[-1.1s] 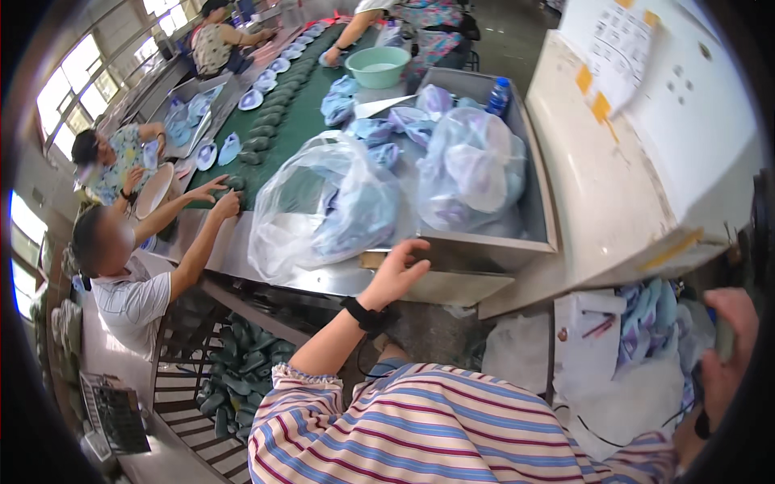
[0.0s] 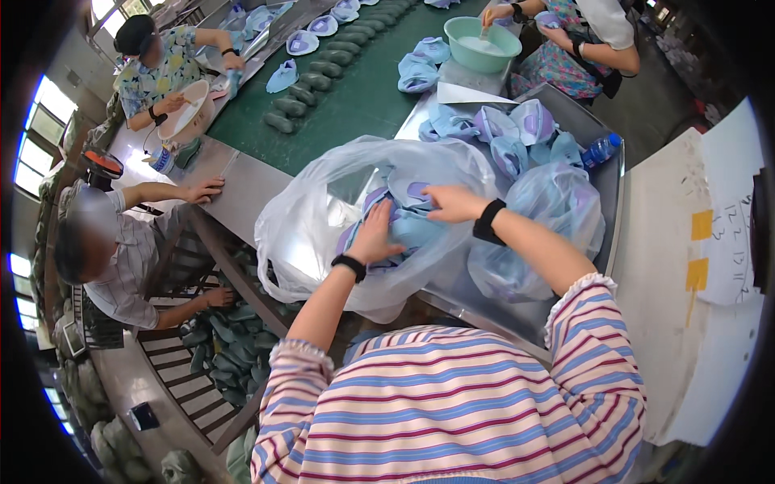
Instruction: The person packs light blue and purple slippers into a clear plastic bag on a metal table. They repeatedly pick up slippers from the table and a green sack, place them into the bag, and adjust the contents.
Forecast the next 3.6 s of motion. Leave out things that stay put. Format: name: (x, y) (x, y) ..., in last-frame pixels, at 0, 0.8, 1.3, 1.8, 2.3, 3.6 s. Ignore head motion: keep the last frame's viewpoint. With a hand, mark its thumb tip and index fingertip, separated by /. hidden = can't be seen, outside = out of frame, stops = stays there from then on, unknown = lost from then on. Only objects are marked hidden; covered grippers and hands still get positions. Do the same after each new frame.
clear plastic bag: (369, 224) (369, 224) (369, 224) (369, 224) (369, 224) (402, 211)
stack of light blue slipper uppers: (400, 227) (377, 219) (352, 163) (343, 162) (308, 160) hidden
light blue and purple slipper upper: hidden hidden (416, 207) (449, 146) (485, 115) hidden
left hand: (401, 244)/(392, 206) (364, 210)/(364, 200) (320, 149)/(327, 144) (305, 175)/(322, 163) (281, 174)/(294, 163) (413, 216)/(408, 190)
right hand: (432, 222)/(428, 199) (439, 215)/(433, 209) (422, 209)/(420, 172) (469, 147)/(448, 148) (505, 122)/(512, 120) (424, 222)/(434, 193)

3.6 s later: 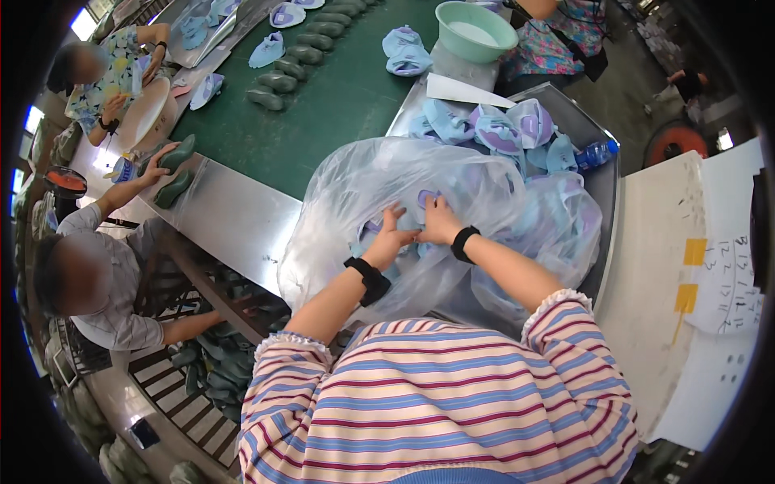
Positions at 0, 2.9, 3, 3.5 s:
clear plastic bag: (397, 224) (364, 217) (364, 217) (394, 215)
stack of light blue slipper uppers: (409, 224) (298, 98) (242, 49) hidden
left hand: (413, 235)/(405, 203) (290, 105)/(280, 102) (225, 73)/(224, 82) (358, 269)/(360, 254)
right hand: (420, 234)/(430, 201) (416, 154)/(414, 144) (406, 189)/(398, 182) (403, 188)/(402, 164)

